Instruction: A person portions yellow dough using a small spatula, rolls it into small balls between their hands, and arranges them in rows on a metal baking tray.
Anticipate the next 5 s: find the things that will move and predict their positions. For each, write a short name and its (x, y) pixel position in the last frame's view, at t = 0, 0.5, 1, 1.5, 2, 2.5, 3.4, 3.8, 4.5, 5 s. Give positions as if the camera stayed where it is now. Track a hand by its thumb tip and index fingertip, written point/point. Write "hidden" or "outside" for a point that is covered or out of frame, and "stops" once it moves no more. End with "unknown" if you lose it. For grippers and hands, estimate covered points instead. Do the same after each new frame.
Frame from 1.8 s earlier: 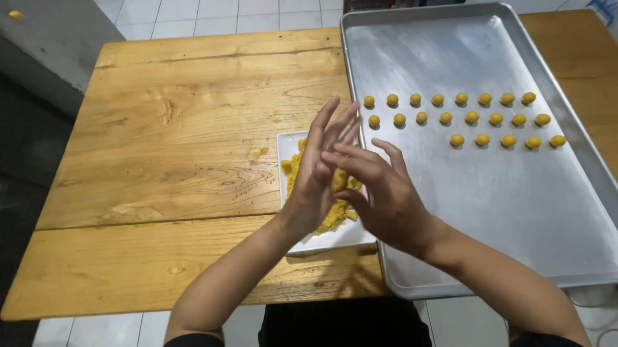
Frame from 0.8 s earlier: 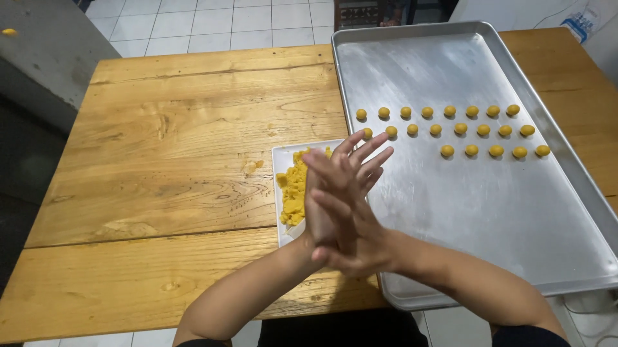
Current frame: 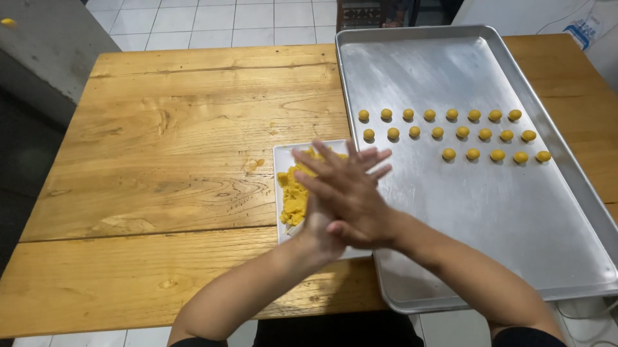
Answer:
left hand: (313, 150)/(357, 132) (320, 151)/(367, 136) (347, 158)/(390, 160) (351, 144)/(391, 146) (338, 163)/(365, 142) (310, 143)/(356, 129) (329, 129)/(368, 125) (342, 177)/(392, 163) (350, 199)/(340, 125) (335, 142)/(379, 146)
right hand: (323, 236)/(288, 175) (308, 271)/(271, 205) (310, 262)/(277, 198) (327, 225)/(298, 166) (322, 216)/(300, 149) (308, 251)/(282, 173) (308, 256)/(275, 188) (308, 248)/(277, 185) (316, 233)/(288, 167) (366, 188)/(353, 176)

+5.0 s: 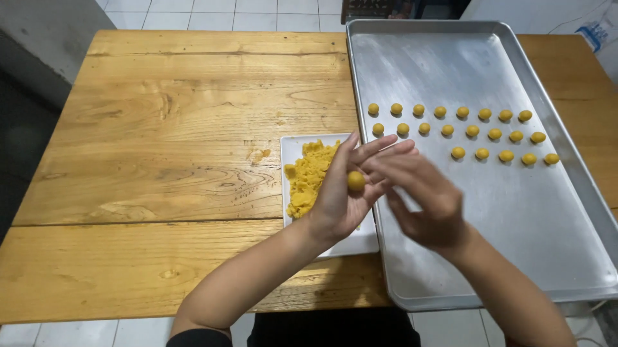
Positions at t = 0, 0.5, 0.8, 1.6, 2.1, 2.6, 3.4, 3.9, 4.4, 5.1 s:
yellow dough ball: (355, 180) (397, 172) (398, 171) (395, 177) (399, 177) (397, 185) (474, 115) (436, 149) stops
small translucent plastic spatula: (330, 207) (330, 207) (330, 207) (330, 207) (330, 207) (330, 207) (330, 207) (330, 207) (358, 176) (345, 184)
left hand: (354, 132)/(397, 139) (399, 163)/(420, 160) (397, 174)/(416, 162) (392, 175)/(407, 154) (391, 180)/(411, 157) (392, 188)/(415, 157) (384, 160)/(401, 132) (382, 148)/(393, 132) (353, 195)/(357, 181) (318, 204)/(325, 205)
right hand: (385, 180)/(373, 168) (388, 170)/(393, 158) (382, 174)/(401, 152) (383, 179)/(399, 162) (385, 181)/(411, 161) (382, 189)/(409, 172) (463, 121)/(469, 109) (434, 154)/(436, 144) (432, 153)/(431, 144) (406, 162)/(402, 154)

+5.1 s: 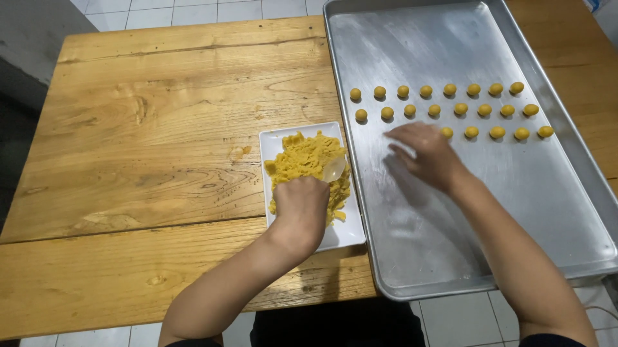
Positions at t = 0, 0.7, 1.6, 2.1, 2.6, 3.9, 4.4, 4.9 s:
small translucent plastic spatula: (325, 178) (294, 153) (302, 167) (304, 166) (305, 168) (312, 173) (293, 162) (299, 163)
left hand: (303, 200)/(310, 200) (295, 178)/(295, 164) (305, 191)/(302, 175) (306, 191)/(304, 176) (306, 190)/(305, 176) (312, 192)/(310, 179) (294, 184)/(293, 169) (299, 182)/(297, 169)
right hand: (391, 149)/(385, 140) (343, 200)/(328, 191) (352, 247)/(329, 193) (353, 245)/(331, 193) (351, 246)/(328, 196) (335, 218)/(339, 202) (338, 216)/(335, 205) (342, 209)/(334, 212)

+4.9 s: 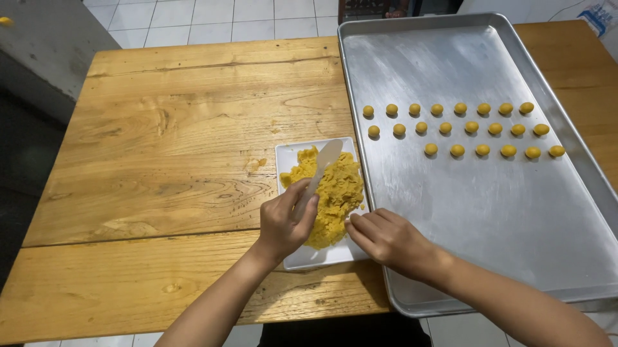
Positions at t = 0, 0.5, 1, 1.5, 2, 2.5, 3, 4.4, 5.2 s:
small translucent plastic spatula: (317, 178) (321, 179) (323, 179) (326, 180) (325, 180) (322, 189) (323, 193) (337, 200) (338, 200)
small lump of yellow dough: hidden hidden hidden hidden hidden (363, 188) (347, 180) (356, 184) (357, 182)
left hand: (316, 197)/(315, 184) (319, 199)/(318, 187) (319, 199)/(318, 187) (321, 202)/(322, 189) (321, 204)/(323, 188) (311, 205)/(317, 191) (313, 215)/(319, 196) (330, 219)/(333, 198) (331, 217)/(337, 195)
right hand: (356, 224)/(349, 227) (361, 244)/(347, 235) (357, 237)/(356, 239) (364, 242)/(360, 247) (367, 233)/(352, 228) (364, 199)/(355, 176) (347, 187)/(346, 172) (355, 182)/(344, 178) (366, 168)/(346, 172)

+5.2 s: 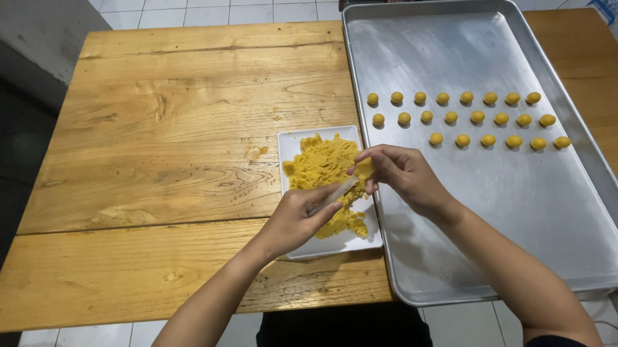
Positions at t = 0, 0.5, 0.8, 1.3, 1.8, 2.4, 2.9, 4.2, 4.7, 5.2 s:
small translucent plastic spatula: (345, 187) (342, 184) (328, 170) (331, 173) (333, 173) (335, 177) (344, 186) (349, 191) (330, 171) (326, 187)
small lump of yellow dough: (364, 169) (363, 162) (346, 148) (349, 151) (350, 153) (355, 156) (365, 167) (367, 170) (377, 160) hidden
left hand: (338, 203)/(344, 182) (338, 201)/(341, 181) (329, 188)/(329, 167) (330, 190)/(330, 170) (330, 190)/(331, 172) (332, 194)/(334, 176) (339, 204)/(342, 184) (344, 211)/(346, 192) (328, 188)/(326, 172) (385, 184)/(369, 91)
right hand: (374, 154)/(353, 158) (356, 183)/(355, 147) (366, 216)/(353, 212) (372, 194)/(362, 192) (370, 203)/(357, 204) (362, 197)/(352, 196) (374, 167)/(372, 153) (362, 178)/(367, 160) (376, 167)/(375, 154) (334, 199)/(337, 187)

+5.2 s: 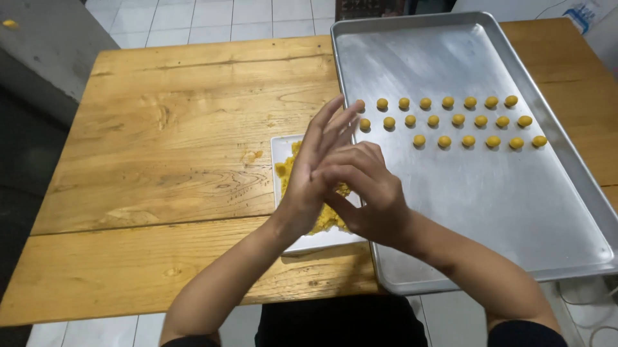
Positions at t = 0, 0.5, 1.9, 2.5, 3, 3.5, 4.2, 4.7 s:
small translucent plastic spatula: (305, 180) (285, 199) stops
left hand: (344, 168)/(337, 94) (344, 144)/(343, 108) (329, 144)/(375, 134) (327, 188)/(379, 154) (339, 147)/(382, 134) (332, 143)/(359, 121) (352, 191)/(365, 157) (342, 160)/(384, 145)
right hand: (313, 190)/(314, 179) (292, 205)/(314, 112) (309, 215)/(280, 148) (303, 239)/(270, 180) (312, 210)/(282, 155) (309, 208)/(283, 144) (310, 204)/(285, 146) (307, 210)/(278, 148)

